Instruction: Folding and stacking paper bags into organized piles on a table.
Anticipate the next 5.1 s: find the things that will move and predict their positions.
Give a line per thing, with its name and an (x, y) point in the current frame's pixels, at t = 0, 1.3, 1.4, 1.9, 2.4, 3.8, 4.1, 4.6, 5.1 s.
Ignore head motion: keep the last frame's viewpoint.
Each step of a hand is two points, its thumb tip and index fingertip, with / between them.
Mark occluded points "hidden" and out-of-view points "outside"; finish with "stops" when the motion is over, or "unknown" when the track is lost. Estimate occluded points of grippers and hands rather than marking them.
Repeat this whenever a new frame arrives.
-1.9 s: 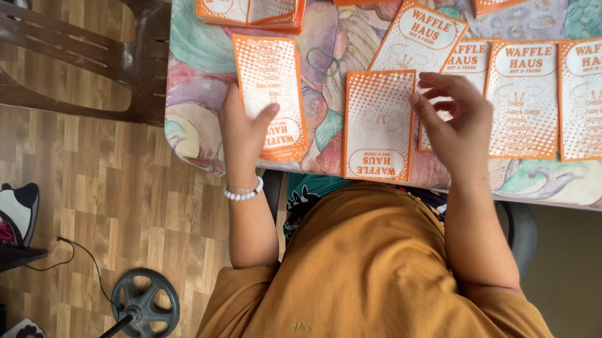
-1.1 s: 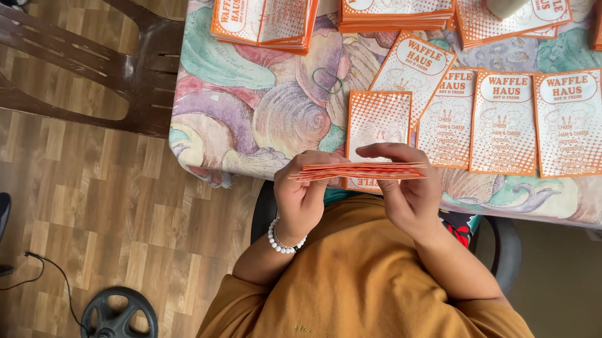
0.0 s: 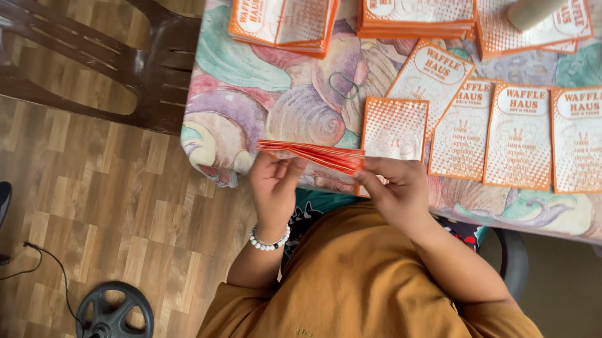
bunch of orange-and-white paper bags: (315, 160) (261, 161) (267, 155) (259, 155) (250, 153) (258, 149) (331, 148) (346, 146) (256, 124)
Waffle Haus paper bag: hidden (465, 125) (466, 128) (478, 146) (511, 159) (399, 143) (391, 135) stops
left hand: (302, 159)/(292, 150) (261, 149)/(258, 135) (268, 142)/(261, 131) (256, 144)/(255, 133) (248, 145)/(251, 137) (259, 145)/(258, 137) (314, 149)/(311, 142) (329, 141)/(320, 131) (240, 113)/(228, 103)
right hand: (351, 172)/(350, 167) (493, 120)/(495, 121) (494, 121)/(495, 123) (504, 142)/(505, 143) (503, 155)/(505, 145) (426, 137)/(450, 115) (382, 164)/(379, 154) (393, 159)/(399, 156) (485, 122)/(491, 125)

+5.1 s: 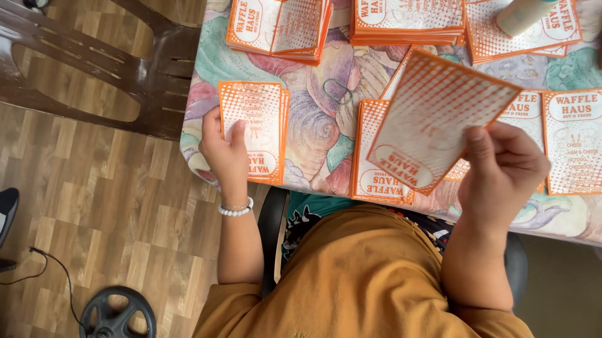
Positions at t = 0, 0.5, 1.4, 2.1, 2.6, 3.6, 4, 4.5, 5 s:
Waffle Haus paper bag: (440, 120) (392, 150) (418, 155) (406, 143) (407, 148) (459, 173) (449, 176) (464, 180) (411, 140)
Waffle Haus paper bag: hidden hidden hidden hidden hidden (337, 166) (317, 164) (293, 192) (295, 168)
left hand: (239, 120)/(227, 111) (408, 206)/(394, 136) (398, 203)/(411, 152) (388, 180)/(395, 160) (381, 167)/(387, 161) (353, 149)/(363, 123) (342, 175)/(351, 118) (301, 196)/(314, 183) (291, 165)/(264, 173)
right hand: (476, 129)/(483, 132) (393, 161)/(396, 163) (399, 186)/(402, 179) (398, 169)/(405, 176) (396, 168)/(402, 183) (487, 136)/(481, 134) (450, 138)/(442, 125) (454, 190)/(421, 169) (419, 148)/(473, 91)

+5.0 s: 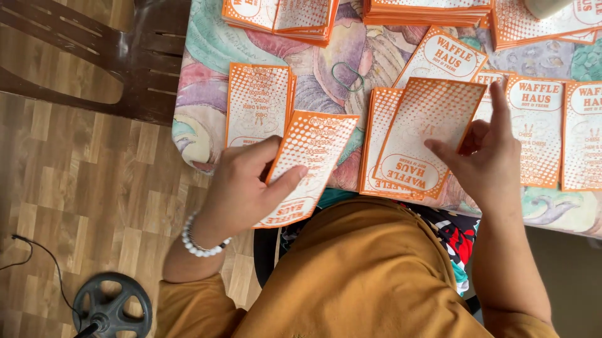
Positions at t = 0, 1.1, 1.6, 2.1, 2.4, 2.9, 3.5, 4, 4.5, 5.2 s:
Waffle Haus paper bag: (428, 136) (456, 176) stops
Waffle Haus paper bag: (306, 169) (413, 165) (403, 189) (398, 181) (399, 182) (395, 182) (393, 186) (394, 184) (388, 189) (407, 174)
left hand: (301, 166)/(271, 175) (388, 186)/(388, 182) (402, 202)/(398, 183) (404, 205)/(400, 189) (405, 196)/(404, 187) (404, 195)/(404, 190) (401, 198)/(401, 194) (412, 203)/(408, 204) (404, 200)/(404, 210) (398, 189)/(391, 186)
right hand: (433, 144)/(497, 83) (396, 213)/(416, 181) (401, 214)/(415, 184) (409, 213)/(413, 183) (407, 212)/(415, 181) (404, 208)/(408, 182) (404, 210)/(406, 187) (412, 206)/(407, 189) (418, 192)/(417, 190) (451, 182)/(474, 202)

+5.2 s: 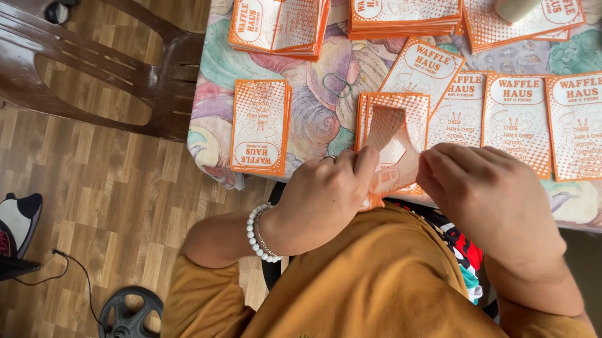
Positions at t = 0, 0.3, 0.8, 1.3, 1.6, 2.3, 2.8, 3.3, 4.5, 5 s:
Waffle Haus paper bag: (376, 155) (372, 147) (372, 144) (377, 132) (402, 121) (355, 124) (363, 89) (348, 90) hidden hidden
Waffle Haus paper bag: (403, 160) (405, 150) (439, 139) (458, 140) (436, 139) (479, 108) (542, 61) (546, 70) (404, 129) (396, 131)
left hand: (369, 169)/(363, 166) (350, 160)/(356, 142) (325, 144)/(330, 117) (330, 130)/(343, 117) (393, 142)/(384, 107) (338, 130)/(330, 153) (342, 115)/(334, 107) (329, 115)/(315, 103) (341, 152)/(286, 89) (260, 137)/(235, 123)
right hand: (421, 163)/(442, 180) (452, 145)/(452, 158) (500, 135)/(489, 148) (524, 152)/(508, 163) (464, 171)/(475, 188) (524, 105)/(594, 95) (601, 80)/outside outside (417, 143)/(452, 104) (420, 137)/(454, 110)

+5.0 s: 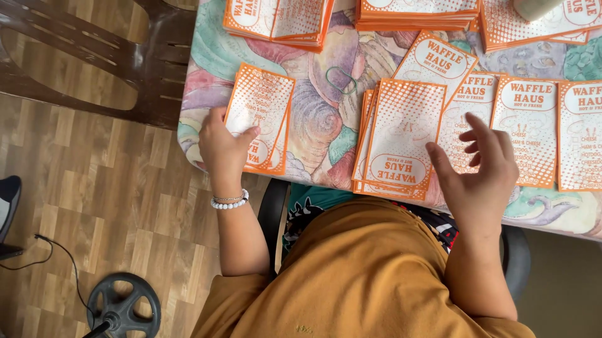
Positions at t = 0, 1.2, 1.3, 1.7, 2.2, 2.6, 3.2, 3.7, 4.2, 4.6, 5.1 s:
bunch of orange-and-white paper bags: (261, 117) (298, 126) (301, 126) (333, 133) (321, 161) (311, 144) (368, 142) (393, 138) hidden hidden hidden
stack of orange-and-white paper bags: (395, 143) (395, 143) (395, 143) (395, 143) (395, 143) (395, 143) (395, 143) (408, 151) (423, 144) (418, 144) (408, 134)
Waffle Haus paper bag: hidden (425, 145) (418, 151) (423, 170) (423, 170) hidden hidden hidden hidden hidden hidden
Waffle Haus paper bag: hidden hidden hidden (383, 147) (437, 116) (398, 142) hidden hidden hidden hidden hidden
left hand: (257, 131)/(231, 115) (295, 136)/(290, 126) (305, 130)/(298, 127) (335, 146)/(327, 141) (315, 169)/(319, 159) (307, 154)/(308, 137) (351, 146)/(347, 149) (380, 154)/(360, 130) (383, 160)/(392, 167) (389, 161)/(401, 174) (402, 154)/(388, 150)
right hand: (431, 141)/(470, 115) (444, 128)/(480, 94) (434, 131)/(475, 101) (391, 153)/(391, 161) (488, 134)/(481, 145) (440, 144)/(462, 145) (433, 145)/(459, 134) (414, 162)/(437, 137) (408, 161)/(436, 137) (411, 162)/(432, 137) (406, 159)/(431, 137)

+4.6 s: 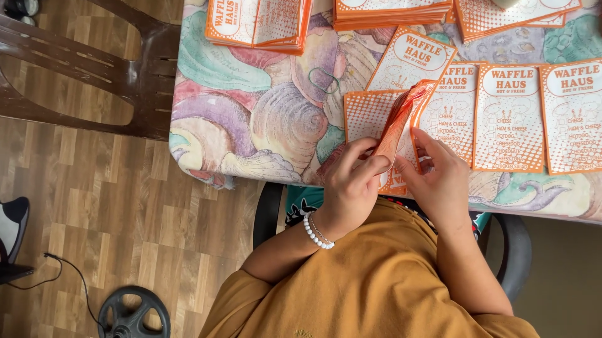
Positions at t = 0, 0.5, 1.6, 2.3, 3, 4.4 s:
stack of orange-and-white paper bags: (395, 136) (384, 127) (371, 126) (371, 126) (370, 130) (405, 134)
Waffle Haus paper bag: hidden hidden (400, 136) (420, 153) (413, 161) (390, 176)
left hand: (373, 155)/(385, 167) (382, 147)/(369, 145) (359, 142)/(351, 133) (388, 163)/(386, 158) (352, 152)/(343, 122) (368, 161)/(363, 136)
right hand: (398, 156)/(417, 130) (392, 153)/(415, 129) (425, 144)/(428, 149) (437, 152)/(462, 128) (429, 135)/(477, 99) (403, 156)/(456, 106)

